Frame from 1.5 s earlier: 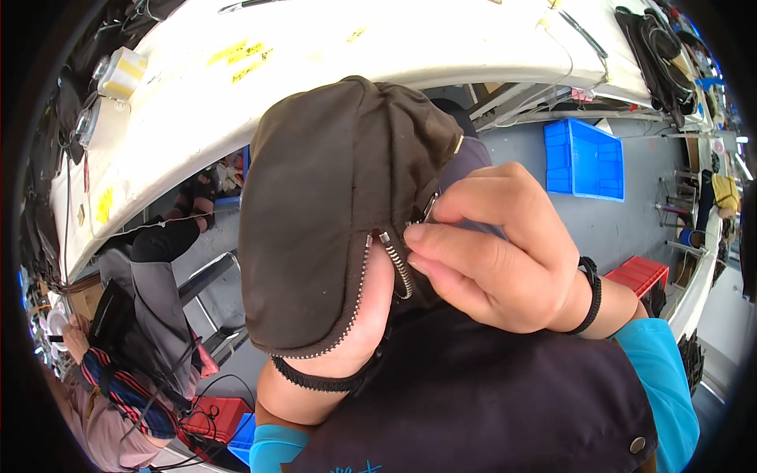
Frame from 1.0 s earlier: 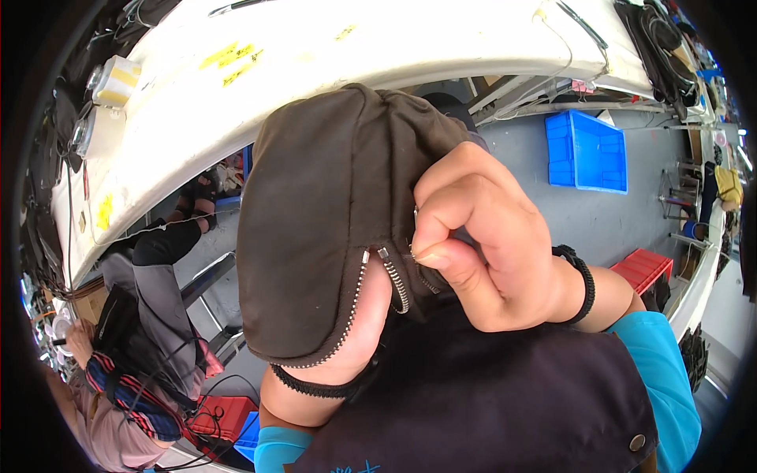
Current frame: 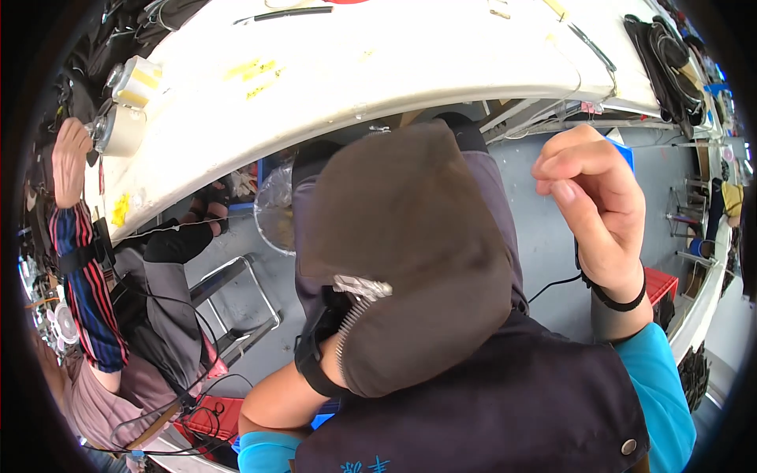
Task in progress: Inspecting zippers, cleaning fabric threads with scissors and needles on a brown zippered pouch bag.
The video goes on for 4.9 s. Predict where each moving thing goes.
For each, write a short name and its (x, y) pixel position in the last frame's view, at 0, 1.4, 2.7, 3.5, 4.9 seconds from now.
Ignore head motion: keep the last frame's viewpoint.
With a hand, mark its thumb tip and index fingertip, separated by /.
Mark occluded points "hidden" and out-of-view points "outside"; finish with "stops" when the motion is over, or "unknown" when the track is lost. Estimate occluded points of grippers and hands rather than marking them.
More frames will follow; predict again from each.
brown zippered pouch: (408, 254) (396, 252) (402, 264) (414, 275) (455, 266)
left hand: (431, 278)/(439, 210) (419, 406)/(450, 364) (356, 333)/(401, 314) (410, 325)/(402, 314) (436, 339)/(421, 325)
right hand: (562, 189)/(548, 197) (444, 335)/(448, 329) (453, 335)/(457, 316) (424, 281)/(372, 296) (598, 63)/(591, 51)

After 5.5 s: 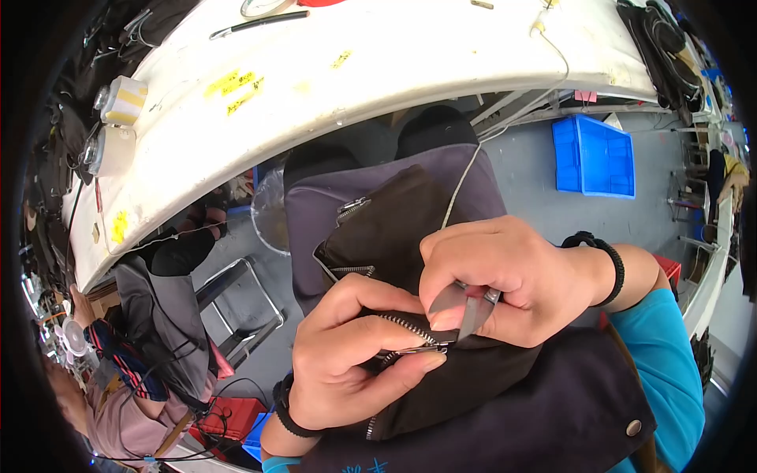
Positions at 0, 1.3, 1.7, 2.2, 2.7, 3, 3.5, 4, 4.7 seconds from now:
brown zippered pouch: (408, 278) (435, 299) (427, 297) (435, 298) (429, 294) (426, 294) (421, 287) (418, 298) (436, 287)
black thread snips: (475, 304) (469, 285) (470, 279) (475, 314) (462, 319) (459, 322) (469, 301) (492, 316) (528, 179)
left hand: (432, 354)/(425, 336) (442, 354)/(438, 343) (436, 335)/(420, 331) (434, 334)/(422, 335) (438, 341)/(422, 337) (436, 344)/(420, 339) (408, 333)/(394, 328) (417, 374)/(400, 343) (423, 369)/(412, 354)
right hand: (451, 325)/(432, 300) (456, 360)/(450, 322) (456, 335)/(448, 314) (483, 331)/(485, 311) (471, 335)/(479, 315) (470, 339)/(475, 320) (471, 330)/(470, 306) (475, 367)/(460, 327) (527, 217)/(500, 176)

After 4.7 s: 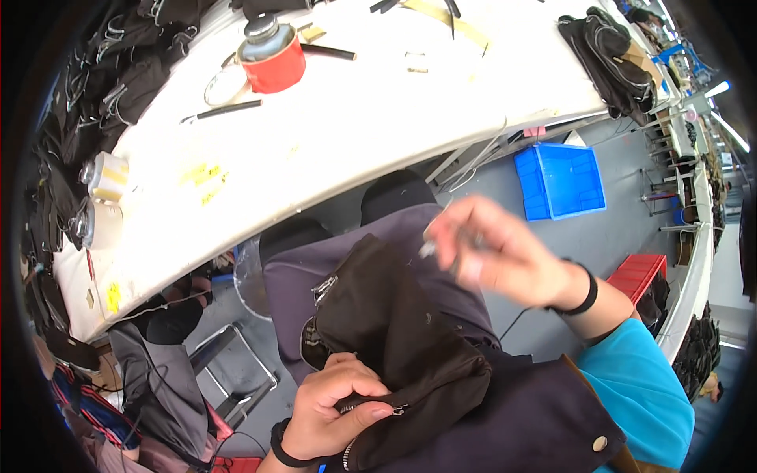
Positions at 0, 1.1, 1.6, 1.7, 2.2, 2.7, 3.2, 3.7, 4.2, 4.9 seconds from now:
brown zippered pouch: (396, 343) (388, 344) (388, 344) (388, 344) (391, 345) (411, 334) (415, 344) (384, 336) (377, 335) (377, 336)
black thread snips: (455, 245) (423, 385) (423, 385) (424, 385) (425, 383) (548, 95) (529, 90) (510, 85) stops
white-handled needle tool: (468, 31) (468, 31) (468, 31) (468, 31) (468, 31) (468, 31) (498, 81) (510, 405) (497, 435) (506, 427)
left hand: (393, 413)/(382, 401) (416, 418)/(391, 399) (418, 417)/(393, 402) (419, 417)/(392, 402) (423, 418)/(395, 402) (425, 417)/(394, 403) (433, 410)/(406, 397) (416, 410)/(390, 396) (408, 416)/(381, 395) (412, 419)/(382, 398)
right hand: (463, 275)/(436, 241) (449, 372)/(442, 371) (448, 373)/(444, 369) (450, 372)/(445, 370) (450, 371)/(443, 369) (530, 96)/(534, 86) (510, 67)/(506, 60) (456, 408)/(452, 403) (432, 413)/(429, 410) (434, 409)/(434, 407)

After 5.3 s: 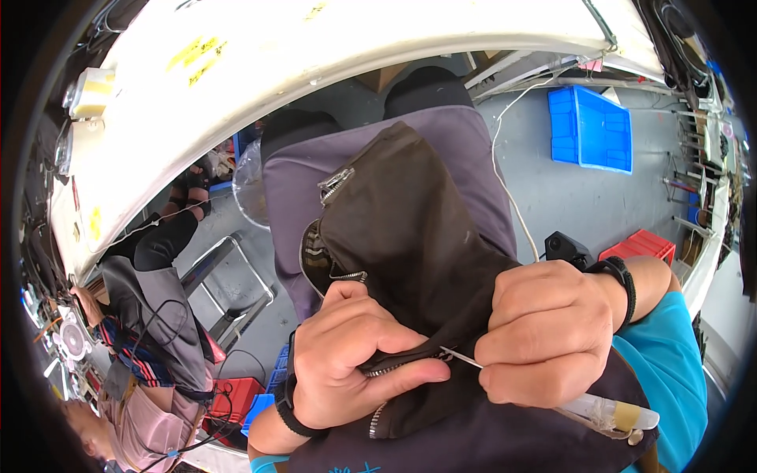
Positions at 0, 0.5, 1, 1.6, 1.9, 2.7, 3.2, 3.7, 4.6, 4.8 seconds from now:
brown zippered pouch: (412, 266) hidden hidden (406, 245) (404, 242) (407, 253) (408, 259) (406, 262) stops
white-handled needle tool: (559, 400) (564, 394) (566, 389) (562, 377) (562, 370) (560, 381) (560, 386) (546, 399) (565, 373) (557, 388)
right hand: (484, 375)/(488, 369) (487, 368)/(492, 366) (487, 364)/(490, 366) (482, 356)/(484, 355) (483, 350)/(486, 348) (480, 361)/(483, 358) (484, 357)/(486, 357) (476, 366)/(477, 366) (478, 360)/(481, 359) (476, 364)/(480, 360)

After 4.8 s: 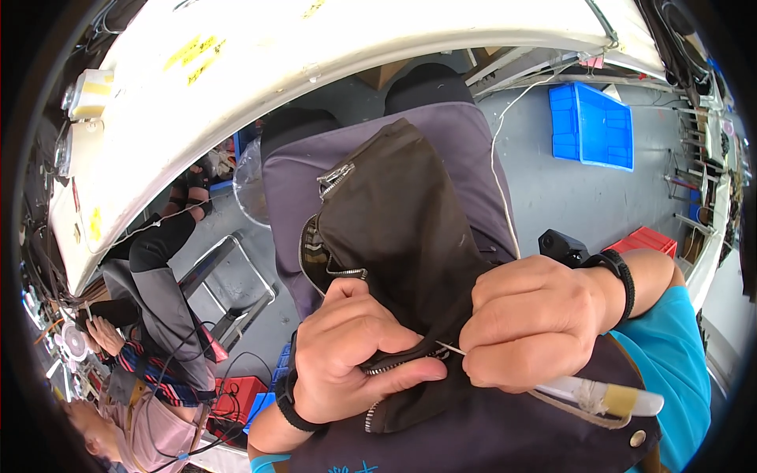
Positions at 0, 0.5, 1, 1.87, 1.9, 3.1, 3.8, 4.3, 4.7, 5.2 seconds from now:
brown zippered pouch: (405, 260) (407, 263) (410, 265) (406, 266) (405, 265) (380, 285) (365, 268) (370, 247) (363, 246) (360, 240)
white-handled needle tool: (558, 385) (580, 288) (552, 390) (552, 388) (552, 388) (499, 368) (488, 365) (491, 349) (473, 320) (478, 310)
left hand: (443, 377)/(408, 346) (441, 375)/(409, 346) (442, 378)/(409, 347) (441, 379)/(411, 349) (441, 379)/(411, 349) (360, 315)/(364, 308) (367, 394)/(377, 357) (394, 349)/(407, 306) (400, 336)/(414, 305) (400, 331)/(414, 311)
right hand: (474, 361)/(478, 356) (528, 323)/(512, 312) (495, 373)/(493, 373) (494, 359)/(485, 367) (495, 358)/(486, 367) (447, 369)/(440, 313) (458, 308)/(467, 246) (440, 344)/(451, 294) (450, 345)/(435, 267) (444, 340)/(433, 268)

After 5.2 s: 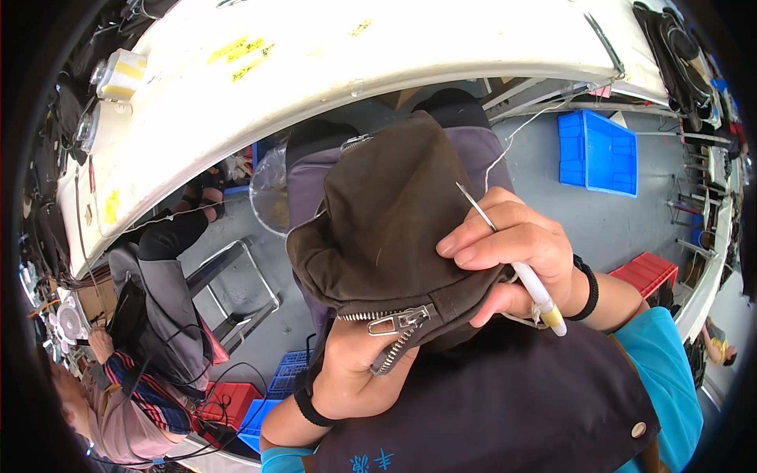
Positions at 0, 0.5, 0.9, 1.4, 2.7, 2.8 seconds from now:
brown zippered pouch: (396, 236) (393, 232) (393, 229) (416, 225) (421, 215) (424, 215)
black thread snips: (606, 43) (606, 43) (606, 43) (606, 43) (546, 152) (535, 187)
white-handled needle tool: (519, 265) (513, 275) (522, 266) (644, 136) outside outside
left hand: (425, 325)/(440, 305) (437, 321)/(440, 303) (436, 320)/(436, 300) (419, 315)/(412, 322) (417, 285)/(415, 269) (420, 287)/(418, 270)
right hand: (468, 329)/(463, 260) (455, 326)/(459, 268) (470, 336)/(462, 268) (519, 150)/(528, 125) (590, 174)/(532, 147) (579, 200)/(528, 160)

